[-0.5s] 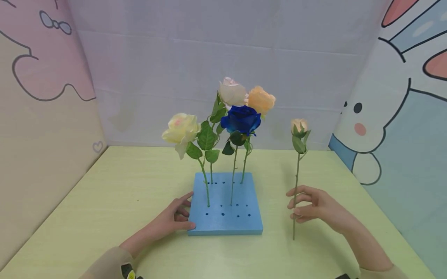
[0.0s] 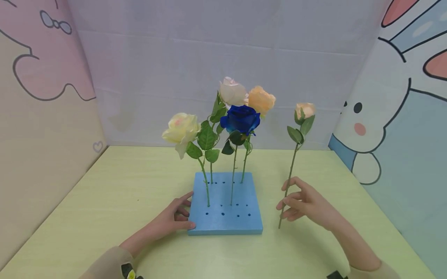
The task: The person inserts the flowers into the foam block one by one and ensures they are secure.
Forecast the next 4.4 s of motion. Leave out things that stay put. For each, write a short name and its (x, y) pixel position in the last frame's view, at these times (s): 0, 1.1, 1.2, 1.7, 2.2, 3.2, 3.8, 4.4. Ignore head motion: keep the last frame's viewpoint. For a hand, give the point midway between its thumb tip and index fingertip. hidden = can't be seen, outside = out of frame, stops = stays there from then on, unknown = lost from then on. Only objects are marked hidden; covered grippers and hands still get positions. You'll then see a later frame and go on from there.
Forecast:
peach rosebud with long stem: (295, 150) (278, 150) (278, 150) (277, 150) (268, 152) (257, 155) (255, 160) (255, 160)
right hand: (282, 196) (261, 197) (259, 196) (252, 191) (249, 191) (246, 195) (245, 199) (245, 199)

